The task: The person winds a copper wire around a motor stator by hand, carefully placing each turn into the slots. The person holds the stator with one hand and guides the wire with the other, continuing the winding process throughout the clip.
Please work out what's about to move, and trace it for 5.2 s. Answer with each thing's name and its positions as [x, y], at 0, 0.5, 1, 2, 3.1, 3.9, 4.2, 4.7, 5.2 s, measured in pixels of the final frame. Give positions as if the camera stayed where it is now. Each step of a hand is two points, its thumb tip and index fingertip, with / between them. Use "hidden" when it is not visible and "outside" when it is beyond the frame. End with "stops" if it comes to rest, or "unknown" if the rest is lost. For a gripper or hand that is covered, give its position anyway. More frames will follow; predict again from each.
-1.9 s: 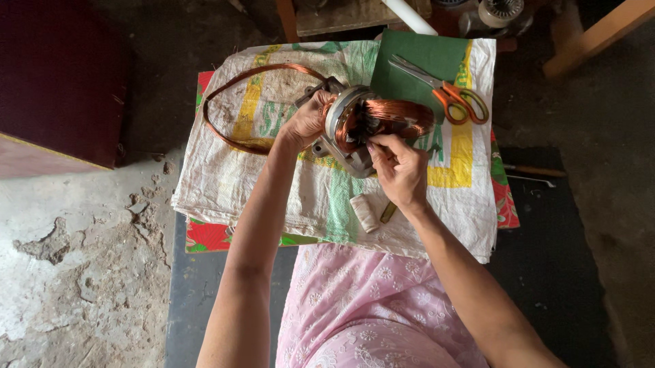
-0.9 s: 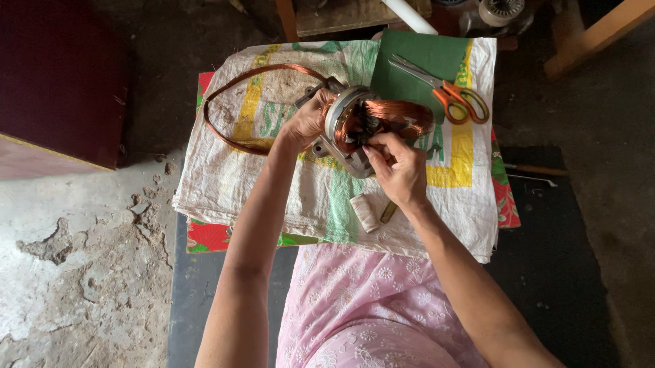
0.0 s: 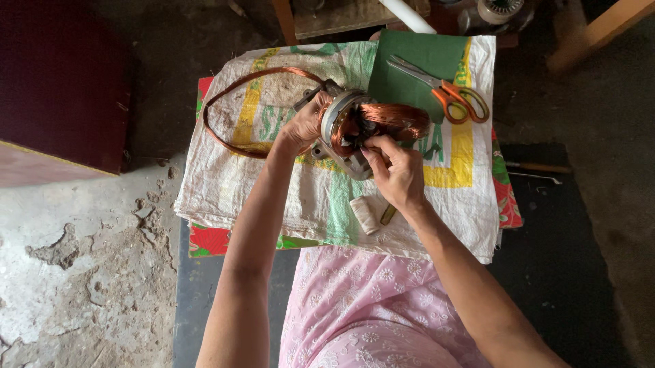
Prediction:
left hand: [345, 122]/[339, 108] [349, 122]/[339, 107] [350, 118]/[352, 121] [349, 121]/[347, 119] [346, 125]/[340, 110] [347, 124]/[344, 114] [347, 122]/[339, 108] [345, 120]/[337, 108] [345, 127]/[342, 112]

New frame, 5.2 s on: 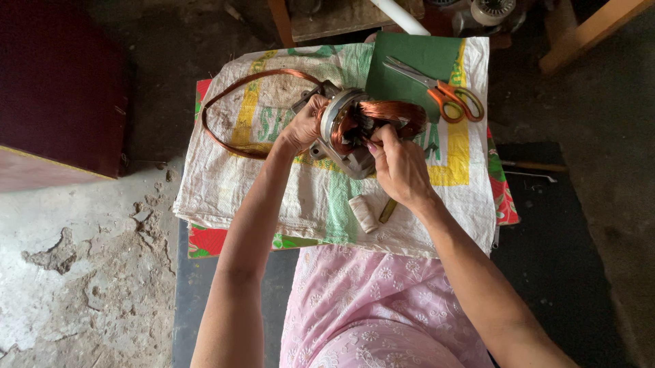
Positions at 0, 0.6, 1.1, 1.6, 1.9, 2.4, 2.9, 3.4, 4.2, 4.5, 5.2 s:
left hand: [343, 126]/[340, 112] [338, 122]/[337, 109] [344, 126]/[340, 110] [343, 123]/[340, 109] [341, 125]/[338, 108] [336, 126]/[333, 112] [336, 127]/[336, 113] [335, 122]/[337, 115] [337, 125]/[333, 112] [334, 122]/[334, 112] [329, 128]/[334, 109]
right hand: [373, 143]/[376, 140] [363, 149]/[365, 144] [366, 148]/[366, 144] [367, 150]/[368, 143] [369, 152]/[369, 143] [365, 152]/[368, 147] [368, 150]/[368, 144] [370, 149]/[367, 143] [369, 150]/[367, 143] [368, 151]/[366, 144] [418, 134]/[426, 120]

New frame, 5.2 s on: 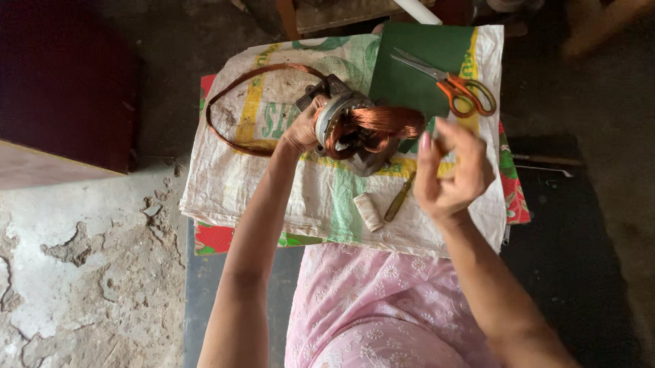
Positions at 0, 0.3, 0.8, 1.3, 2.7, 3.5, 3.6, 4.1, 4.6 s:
motor stator with copper windings: [342, 124] [346, 129] [349, 125] [352, 117] [361, 109] [363, 107] [363, 107] [362, 109] [357, 118]
thick copper wire coil: [390, 122] [378, 132] [390, 136] [400, 140] [407, 136] [411, 135] [411, 135] [411, 138] [405, 143]
left hand: [332, 129]/[337, 110] [339, 128]/[347, 111] [321, 123]/[324, 99] [338, 162]/[320, 112] [366, 142]/[331, 107] [367, 139]/[329, 109] [367, 139]/[333, 109] [367, 140]/[332, 111] [357, 160]/[312, 108]
right hand: [420, 136]/[428, 122] [342, 136]/[322, 110] [341, 154]/[337, 99] [339, 130]/[354, 84] [357, 107]/[372, 78] [359, 98]/[373, 78] [359, 99]/[372, 78] [359, 104]/[371, 78] [347, 131]/[361, 85]

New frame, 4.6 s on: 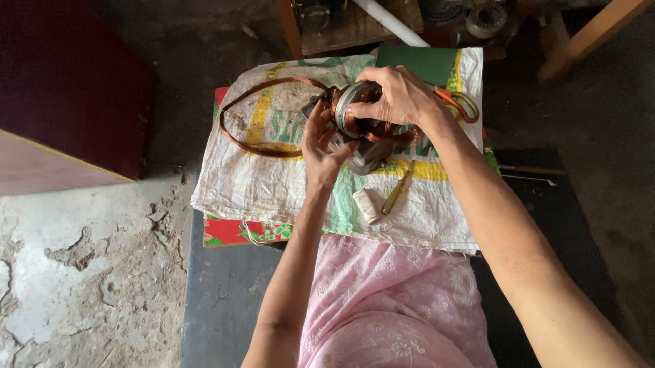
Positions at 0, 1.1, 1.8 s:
thick copper wire coil: [398, 131] [400, 114] [400, 113]
left hand: [357, 145]/[318, 101] [358, 140]/[335, 98] [358, 134]/[335, 100]
right hand: [349, 117]/[360, 83] [369, 142]/[374, 127] [371, 135]/[375, 128]

